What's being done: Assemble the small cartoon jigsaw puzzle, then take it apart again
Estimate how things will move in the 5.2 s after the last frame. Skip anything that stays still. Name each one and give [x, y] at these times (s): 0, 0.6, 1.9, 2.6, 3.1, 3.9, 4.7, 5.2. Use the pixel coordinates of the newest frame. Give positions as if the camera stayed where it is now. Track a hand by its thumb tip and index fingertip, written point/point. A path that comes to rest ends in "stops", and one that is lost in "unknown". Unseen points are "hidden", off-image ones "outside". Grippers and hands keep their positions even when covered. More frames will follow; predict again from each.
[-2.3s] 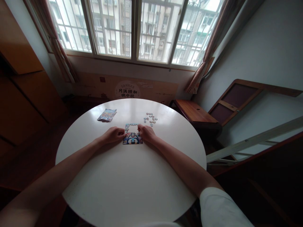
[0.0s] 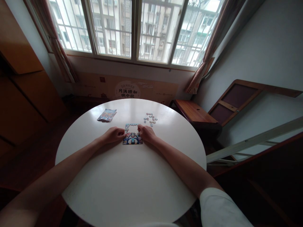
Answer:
small cartoon jigsaw piece: [150, 114] [150, 114] [150, 114] [150, 114] [150, 114] [149, 113] [148, 112] [139, 118]
right hand: [141, 131]/[139, 131] [141, 131]/[139, 131] [142, 129]/[139, 130] [142, 124]/[137, 125] [154, 111]/[152, 111] [148, 114]/[150, 113] [148, 113]/[148, 111] [138, 118]/[137, 116]

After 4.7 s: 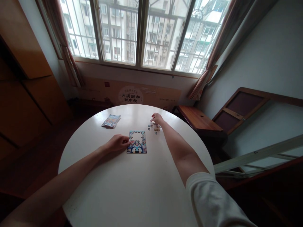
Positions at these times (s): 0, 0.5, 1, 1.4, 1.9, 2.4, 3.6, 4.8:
small cartoon jigsaw piece: [153, 119] [144, 126] [143, 136] [141, 140] stops
right hand: [152, 120]/[152, 118] [143, 126]/[142, 124] [142, 135]/[142, 134] [141, 139]/[141, 137] [141, 141]/[140, 141] [141, 141]/[140, 141] [141, 137]/[141, 142] [141, 137]/[141, 142]

